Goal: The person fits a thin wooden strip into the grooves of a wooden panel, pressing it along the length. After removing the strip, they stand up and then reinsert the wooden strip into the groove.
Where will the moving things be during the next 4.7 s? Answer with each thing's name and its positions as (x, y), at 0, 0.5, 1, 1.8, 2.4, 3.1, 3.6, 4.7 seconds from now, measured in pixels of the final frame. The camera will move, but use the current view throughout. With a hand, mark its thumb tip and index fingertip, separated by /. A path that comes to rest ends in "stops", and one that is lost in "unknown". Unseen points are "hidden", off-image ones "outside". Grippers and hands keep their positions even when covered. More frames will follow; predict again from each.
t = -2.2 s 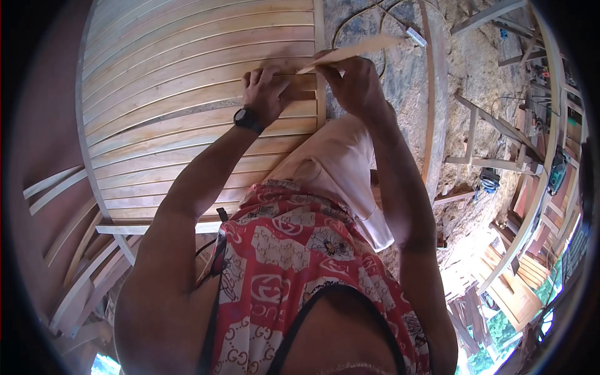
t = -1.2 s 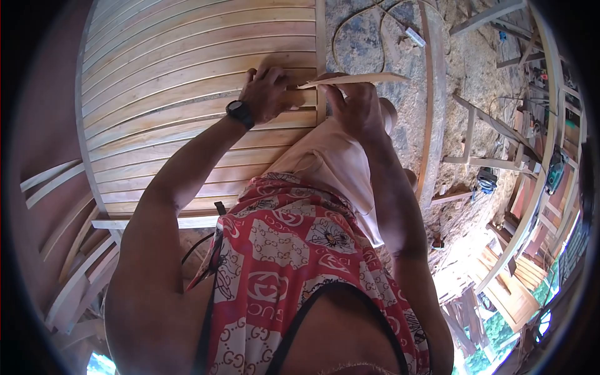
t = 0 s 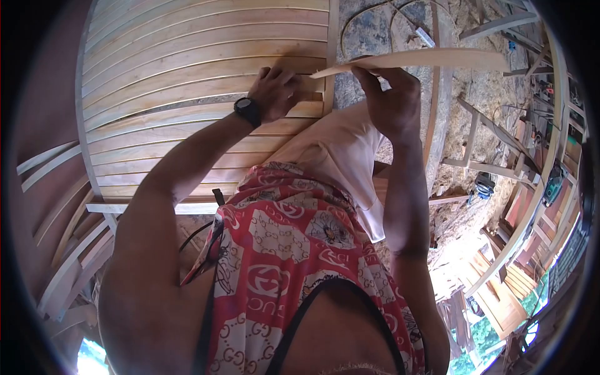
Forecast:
thin tapered wooden strip: (405, 59) (363, 99) (364, 101) (382, 113) (364, 128) (379, 131) (358, 158) (354, 175)
left hand: (297, 100)/(298, 87) (292, 115)/(300, 85) (290, 110)/(301, 86) (289, 125)/(300, 107) (288, 126)/(298, 101) (287, 132)/(296, 121) (278, 145)/(292, 123) (286, 145)/(294, 125)
right hand: (355, 69)/(353, 64) (332, 96)/(330, 91) (333, 97)/(332, 92) (337, 114)/(335, 105) (330, 121)/(327, 114) (333, 125)/(331, 118) (322, 148)/(321, 142) (312, 172)/(324, 134)

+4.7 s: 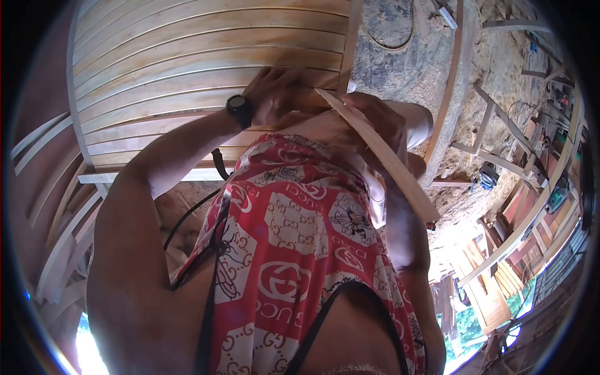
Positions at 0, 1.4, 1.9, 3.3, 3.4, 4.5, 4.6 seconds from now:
thin tapered wooden strip: (380, 149) (391, 182) (383, 152) (372, 182) (374, 189) (355, 207) (356, 207)
left hand: (295, 108)/(307, 85) (290, 103)/(298, 91) (301, 129)/(308, 88) (295, 124)/(311, 98) (298, 125)/(312, 103) (293, 144)/(308, 113) (297, 144)/(307, 115)
right hand: (331, 140)/(348, 97) (361, 150)/(362, 142) (349, 134)/(344, 128) (345, 147)/(346, 130) (347, 150)/(345, 139) (330, 182)/(339, 164) (332, 182)/(341, 164)

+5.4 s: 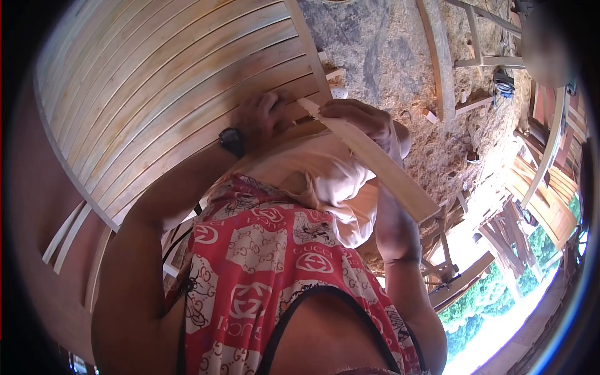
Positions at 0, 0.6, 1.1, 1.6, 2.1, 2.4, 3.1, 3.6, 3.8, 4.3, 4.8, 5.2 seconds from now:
thin tapered wooden strip: (371, 154) (404, 167) (406, 168) (416, 220) (380, 303) (384, 305) (372, 314) (401, 212) (385, 209) (374, 211) (413, 216) (423, 143)
left hand: (289, 125)/(287, 98) (288, 125)/(291, 100) (295, 142)/(299, 112) (295, 145)/(297, 112) (291, 143)/(301, 109) (293, 145)/(304, 114) (290, 143)/(301, 123) (293, 145)/(300, 120) (294, 145)/(300, 122) (293, 146)/(296, 125) (287, 139)/(295, 126) (268, 130)/(259, 133)
right hand: (328, 137)/(327, 113) (340, 153)/(341, 124) (367, 147)/(361, 139) (414, 229)/(411, 214) (391, 290)/(395, 320) (399, 303)/(407, 336) (394, 336)/(392, 344) (389, 205)/(372, 184) (359, 186)/(362, 172) (352, 180)/(353, 166) (377, 192)/(379, 185) (425, 148)/(426, 145)

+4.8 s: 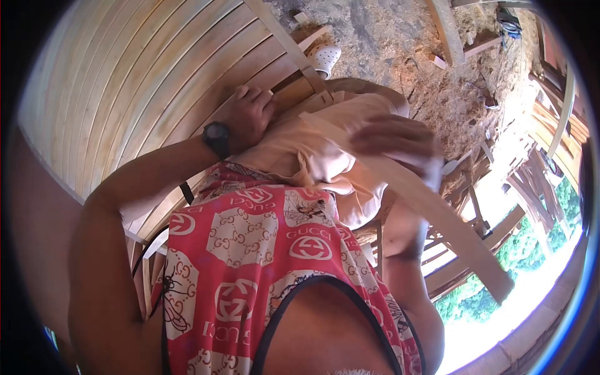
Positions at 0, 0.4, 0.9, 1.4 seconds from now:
thin tapered wooden strip: (414, 191) (434, 91) (424, 148) (548, 226)
left hand: (268, 115)/(274, 99) (244, 111)/(237, 116) (237, 98)/(223, 94) (494, 271)/(490, 251)
right hand: (361, 164)/(366, 154) (437, 97)/(437, 94) (423, 151)/(421, 149) (546, 233)/(548, 229)

